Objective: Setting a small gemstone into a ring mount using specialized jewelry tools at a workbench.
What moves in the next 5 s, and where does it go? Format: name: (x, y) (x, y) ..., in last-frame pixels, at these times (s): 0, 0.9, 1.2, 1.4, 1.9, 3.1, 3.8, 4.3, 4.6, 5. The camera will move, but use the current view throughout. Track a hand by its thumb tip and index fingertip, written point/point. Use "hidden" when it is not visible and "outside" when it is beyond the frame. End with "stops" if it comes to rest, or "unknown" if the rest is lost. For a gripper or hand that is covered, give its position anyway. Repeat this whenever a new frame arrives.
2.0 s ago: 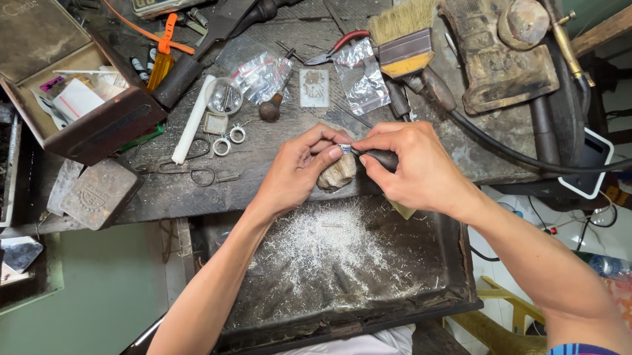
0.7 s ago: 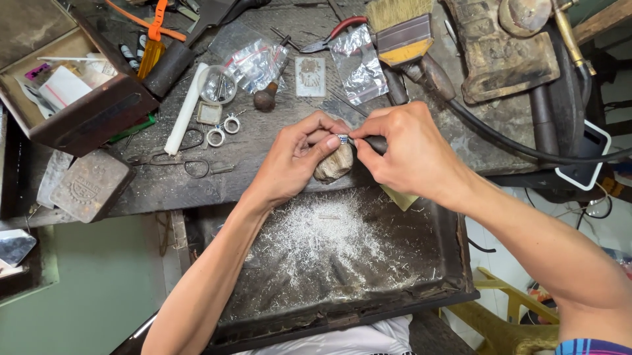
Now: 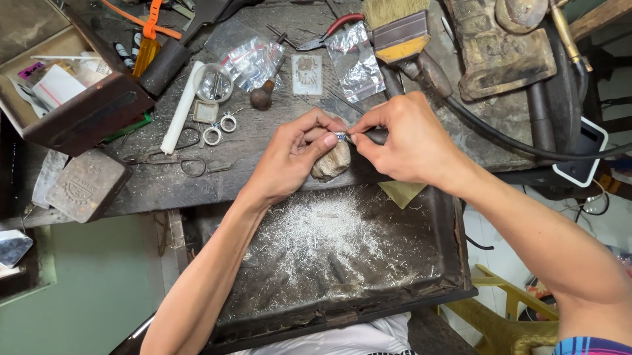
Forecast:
dark-handled setting tool: (375, 136) (374, 132) (375, 129) (377, 126) (380, 123) (381, 141) stops

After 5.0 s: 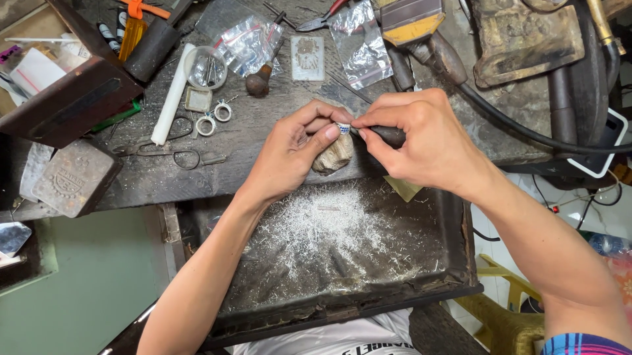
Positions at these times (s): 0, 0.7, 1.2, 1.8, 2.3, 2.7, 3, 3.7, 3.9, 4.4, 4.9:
dark-handled setting tool: (388, 135) (379, 136) (378, 138) (382, 136) (376, 142) (382, 139) (391, 139) (385, 140) (388, 135) (333, 55) outside
left hand: (338, 126)/(350, 116) (339, 126)/(352, 118) (340, 126)/(354, 120) (341, 125)/(355, 119) (341, 125)/(354, 118) (340, 127)/(355, 121) (334, 124)/(352, 117) (330, 125)/(352, 119) (330, 126)/(349, 121) (332, 131)/(335, 113) (336, 137)/(326, 113)
right hand: (364, 131)/(354, 134) (367, 134)/(366, 141) (367, 135)/(367, 143) (363, 134)/(366, 141) (366, 134)/(370, 141) (364, 131)/(363, 136) (371, 128)/(363, 129) (363, 132)/(357, 131) (365, 127)/(358, 123) (321, 33)/(289, 12) (333, 83)/(366, 83)

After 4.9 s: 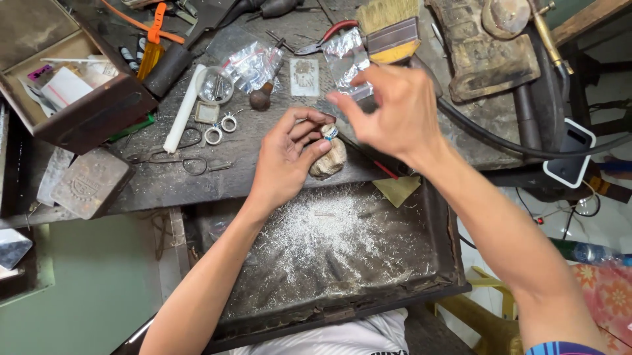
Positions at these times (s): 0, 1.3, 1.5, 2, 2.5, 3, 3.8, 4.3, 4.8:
silver ring with blue stones: (330, 132) (323, 129) (322, 128) (319, 126) (312, 123) (315, 123) (318, 125) (323, 137) (320, 137)
wide yellow brush: (391, 35) (373, 99) (370, 96) (371, 28) stops
red-handled needle file: (375, 163) (375, 163) (375, 163) (375, 163) (349, 141) (357, 139) (350, 128) (350, 139) (356, 142)
left hand: (332, 143)/(323, 122) (315, 130)/(323, 121) (315, 127)/(319, 121) (310, 123)/(317, 120) (301, 121)/(310, 108) (307, 123)/(312, 110) (309, 125)/(310, 110) (335, 144)/(322, 114) (329, 143)/(323, 127)
right hand: (329, 96)/(356, 96) (392, 101)/(398, 83) (388, 98)/(395, 79) (383, 44)/(412, 3) (349, 142)/(347, 131) (367, 144)/(361, 138) (358, 135)/(354, 128) (362, 138)/(354, 136) (308, 20)/(285, 4)

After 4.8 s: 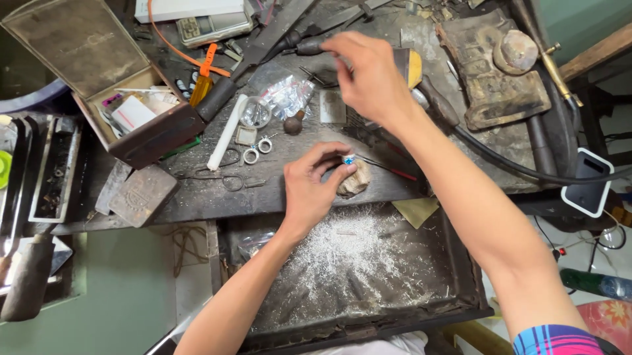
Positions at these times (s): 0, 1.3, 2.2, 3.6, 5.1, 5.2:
silver ring with blue stones: (349, 160) hidden (333, 163) stops
wide yellow brush: (406, 68) (406, 68) (406, 68) (377, 47) stops
white candle: (228, 132) (228, 132) (228, 132) (228, 132) (234, 114) (224, 105)
left hand: (356, 165)/(351, 151) (338, 157)/(336, 158) (259, 129)/(253, 116) (309, 154)/(325, 146) (233, 145)/(225, 134) (224, 137)/(211, 125)
right hand: (341, 60)/(321, 48) (376, 108)/(361, 101) (374, 103)/(392, 63) (379, 87)/(385, 56) (368, 88)/(362, 72) (370, 89)/(365, 73)

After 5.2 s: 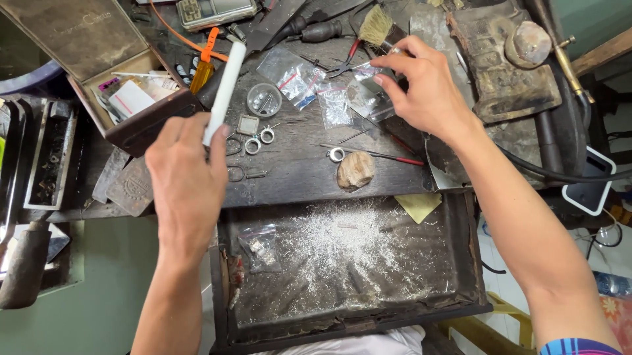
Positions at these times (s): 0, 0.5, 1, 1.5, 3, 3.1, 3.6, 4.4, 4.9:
white candle: (225, 92) (208, 119) (216, 119) (218, 117) (230, 149) stops
yellow lighter: (201, 76) (201, 76) (201, 76) (201, 76) (201, 76) (201, 76) (211, 103) (215, 112) (209, 124)
left hand: (225, 125)/(212, 112) (206, 148)/(198, 137) (223, 161)/(244, 136) (215, 156)/(229, 117) (199, 65)/(203, 65) (186, 65)/(229, 57) (217, 100)/(204, 67) (208, 97)/(214, 92) (191, 77)/(205, 61)
right hand: (377, 78)/(372, 62) (311, 109)/(294, 86) (287, 115)/(284, 111) (299, 108)/(288, 91) (309, 98)/(301, 91) (311, 99)/(301, 90) (315, 100)/(305, 89) (323, 102)/(313, 92) (323, 105)/(315, 94)

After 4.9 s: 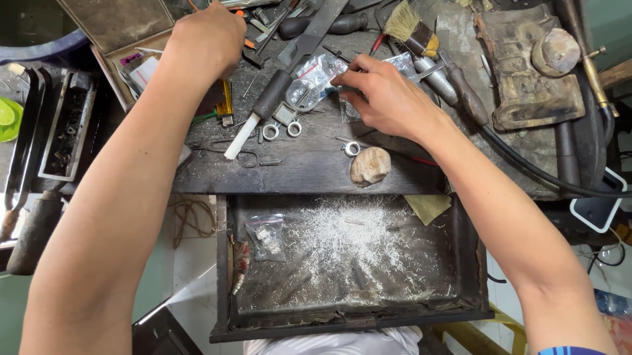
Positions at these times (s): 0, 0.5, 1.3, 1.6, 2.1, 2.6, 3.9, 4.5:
left hand: (212, 57)/(226, 42) (234, 91)/(242, 48) (242, 75)/(250, 67) (230, 120)/(248, 91) (226, 87)/(238, 96) (223, 84)/(234, 105) (244, 104)/(245, 110) (359, 67)/(359, 49)
right hand: (343, 94)/(336, 83) (345, 96)/(339, 85) (350, 98)/(339, 85) (350, 97)/(339, 84) (351, 98)/(340, 84) (350, 99)/(339, 85) (358, 96)/(348, 81) (379, 92)/(382, 79)

